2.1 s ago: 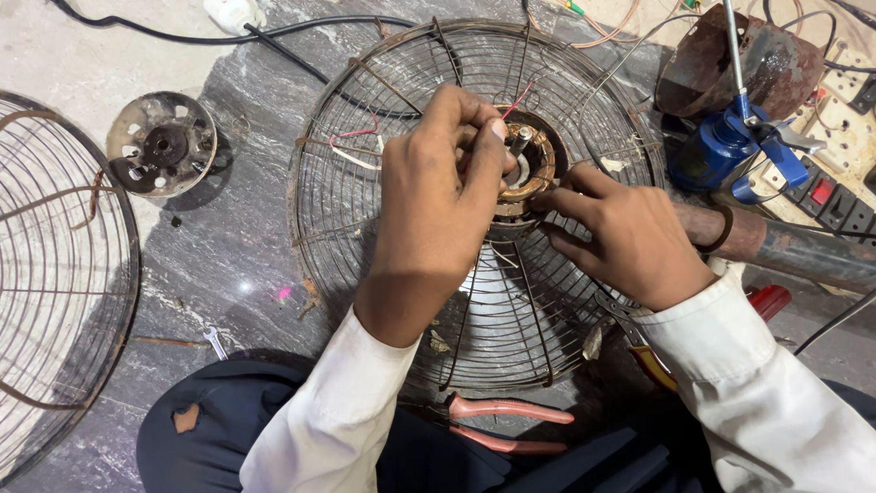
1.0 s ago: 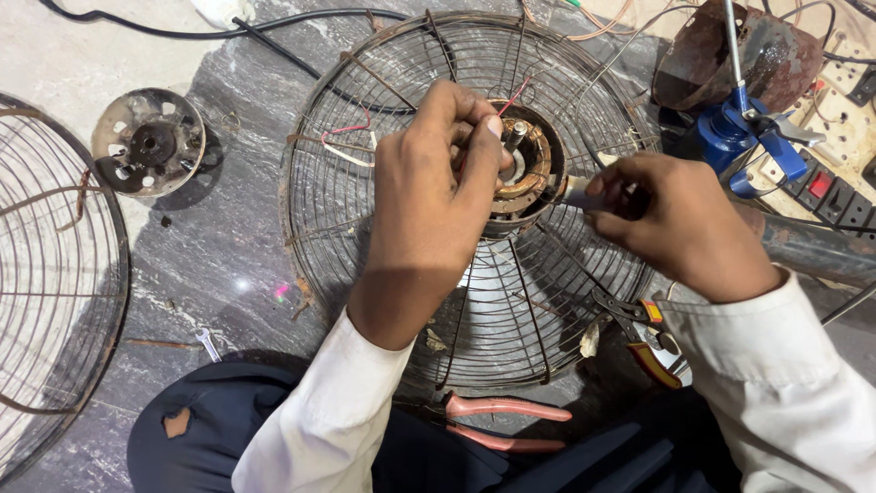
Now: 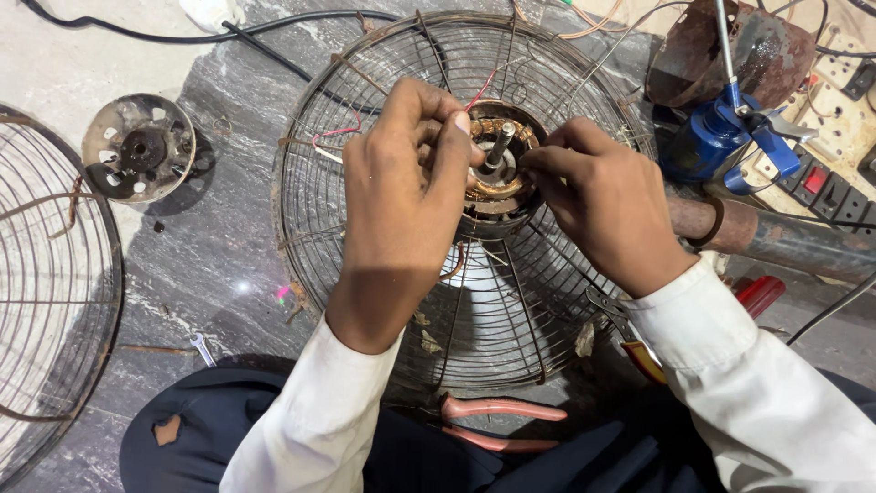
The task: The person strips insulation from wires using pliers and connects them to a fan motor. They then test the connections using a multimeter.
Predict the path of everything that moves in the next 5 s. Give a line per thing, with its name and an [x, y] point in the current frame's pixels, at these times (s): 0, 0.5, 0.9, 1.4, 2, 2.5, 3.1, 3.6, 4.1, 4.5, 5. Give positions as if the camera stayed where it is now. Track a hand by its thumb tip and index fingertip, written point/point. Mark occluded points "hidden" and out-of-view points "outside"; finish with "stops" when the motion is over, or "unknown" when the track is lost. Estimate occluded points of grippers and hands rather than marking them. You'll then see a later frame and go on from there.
short red wire: [472, 103] [453, 108] [451, 107] [454, 212] [532, 240] [477, 250] [468, 258] [524, 200] [556, 141] [580, 145] [538, 292]
left hand: [459, 115]/[464, 120] [441, 123]/[445, 126] [436, 123]/[438, 123] [458, 132]/[468, 133] [552, 183]/[557, 188] [517, 181]/[516, 186] [503, 182]/[500, 186] [530, 191]/[536, 178] [538, 155]/[552, 156] [578, 164]/[588, 155] [567, 174]/[581, 152]
right hand: [532, 175]/[529, 159] [521, 170]/[533, 163] [521, 170]/[533, 157] [538, 119]/[538, 131] [597, 138]/[573, 131] [572, 156]/[563, 149] [585, 159]/[563, 154] [563, 179]/[552, 167] [617, 274]/[623, 252] [600, 278]/[605, 274] [456, 411]/[478, 386]

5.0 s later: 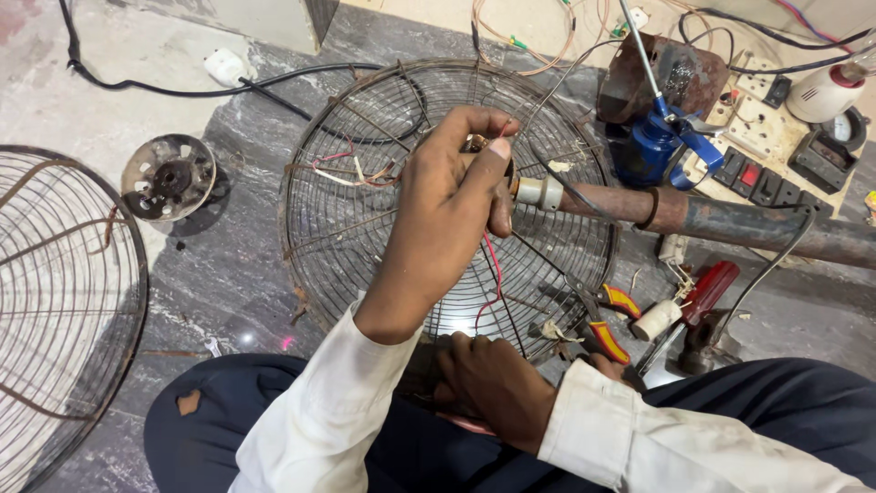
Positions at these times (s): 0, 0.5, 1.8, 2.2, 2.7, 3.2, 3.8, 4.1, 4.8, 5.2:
short red wire: [491, 246] [499, 229] [404, 184] [385, 160] [357, 204] [365, 201] [350, 188] [351, 188] [478, 245] [474, 254]
left hand: [502, 149]/[514, 135] [459, 146]/[466, 131] [311, 120]/[300, 101] [276, 99]/[294, 91] [254, 97]/[275, 95] [254, 101]/[275, 94] [230, 99]/[252, 93] [230, 101]/[250, 92] [502, 180]/[514, 191] [507, 190]/[518, 200]
right hand: [444, 393]/[463, 370] [527, 188]/[498, 191] [526, 214]/[517, 191] [506, 222]/[498, 209] [458, 293]/[456, 297] [474, 263]/[461, 264] [485, 238]/[470, 236] [486, 239]/[472, 238] [521, 178]/[511, 167] [532, 165]/[514, 171]

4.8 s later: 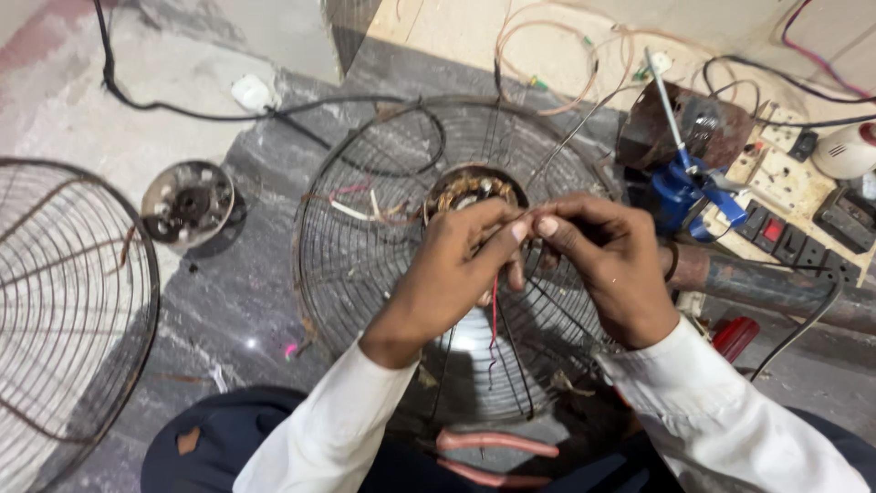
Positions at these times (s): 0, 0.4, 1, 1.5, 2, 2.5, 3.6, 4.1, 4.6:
short red wire: [495, 288] [491, 297] [473, 301] [502, 271] [528, 295] [523, 298] [473, 282] [472, 285] [482, 289]
left hand: [524, 227]/[535, 237] [528, 237]/[538, 246] [525, 241]/[538, 246] [511, 226]/[517, 221] [480, 213]/[479, 203] [499, 232]/[497, 215] [465, 214]/[466, 184] [477, 215]/[479, 191] [483, 214]/[485, 193]
right hand: [542, 224]/[533, 211] [555, 212]/[536, 215] [566, 211]/[543, 232] [563, 207]/[549, 227] [549, 228]/[546, 248] [539, 244]/[537, 261] [520, 242]/[527, 224] [520, 244]/[530, 239] [519, 249]/[531, 236]

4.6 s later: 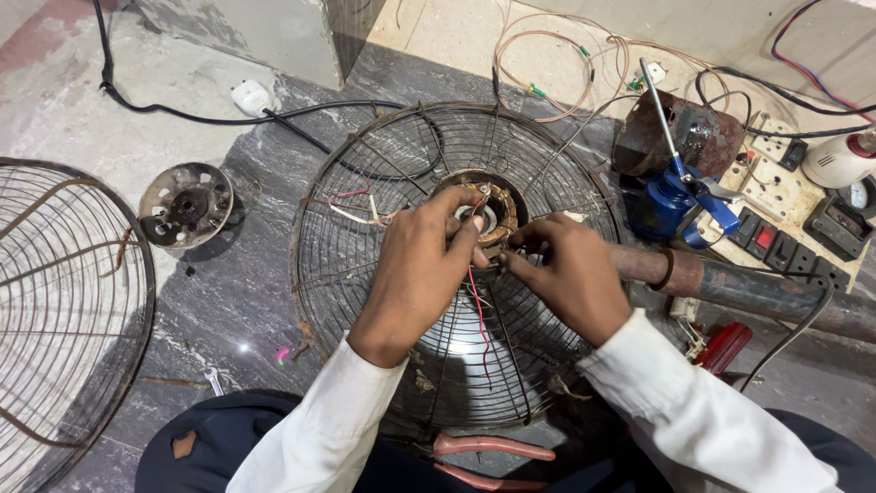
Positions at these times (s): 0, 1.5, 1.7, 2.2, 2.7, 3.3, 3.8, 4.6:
short red wire: [476, 294] [456, 286] [458, 278] [555, 216] [518, 209] hidden hidden [513, 260]
left hand: [479, 221]/[481, 200] [458, 208]/[457, 208] [458, 206]/[458, 209] [473, 243]/[476, 225] [465, 247]/[480, 227] [600, 337]/[574, 301] outside outside
right hand: [513, 256]/[524, 243] [510, 253]/[516, 246] [475, 283]/[473, 271] [554, 245]/[557, 242] [537, 249]/[554, 245] [562, 368]/[573, 343] outside outside

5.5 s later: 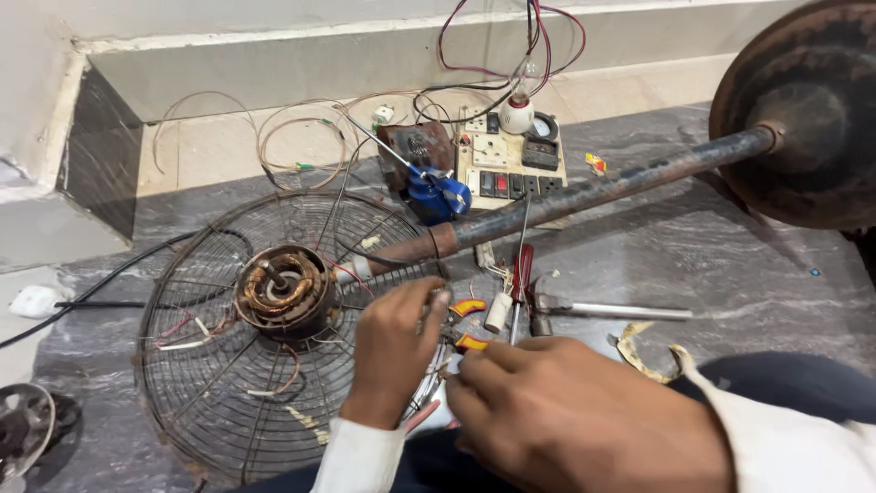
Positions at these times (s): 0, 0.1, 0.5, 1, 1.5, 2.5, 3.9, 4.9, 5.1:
short red wire: [356, 278] [354, 276] [347, 267] [353, 270] [359, 271] [344, 337] [366, 310] [569, 190] [579, 186]
left hand: [445, 300]/[439, 288] [411, 295]/[405, 284] [270, 279]/[258, 270] [315, 274]/[310, 263] [363, 278]/[360, 284] [231, 265]/[270, 289] [299, 259]/[324, 262] [544, 139]/[543, 139] [539, 148]/[542, 137]
right hand: [492, 443]/[477, 401] [458, 424]/[440, 388] [346, 287]/[358, 285] [357, 265]/[367, 264] [373, 280]/[383, 273] [360, 327]/[362, 343] [391, 232]/[372, 235] [591, 151]/[600, 142] [568, 165]/[583, 136]

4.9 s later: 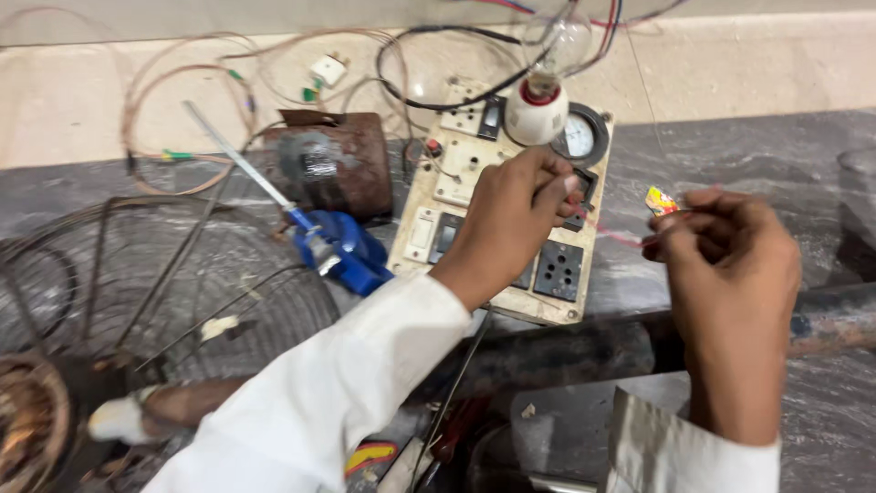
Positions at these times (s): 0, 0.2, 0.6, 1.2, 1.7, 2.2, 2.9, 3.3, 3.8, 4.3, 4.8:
short red wire: [619, 237] [637, 230] [609, 184] [603, 216] [602, 215] [599, 217] [602, 212] [600, 216] [602, 213] stops
left hand: [572, 181]/[571, 176] [558, 199]/[571, 173] [564, 202]/[556, 202] [556, 230]/[549, 230] [541, 218]/[536, 231] [544, 220]/[538, 233] [536, 226]/[538, 232] [532, 226]/[538, 232] [536, 225]/[543, 231] [551, 219]/[547, 231] [551, 220]/[549, 231]
right hand: [665, 219]/[690, 197] [610, 243]/[655, 182] [620, 220]/[636, 217] [604, 253]/[613, 242] [601, 248]/[613, 238] [606, 237]/[613, 232] [606, 235]/[609, 231] [606, 240]/[609, 230] [607, 232]/[609, 228] [604, 229]/[609, 224] [621, 229]/[616, 224]

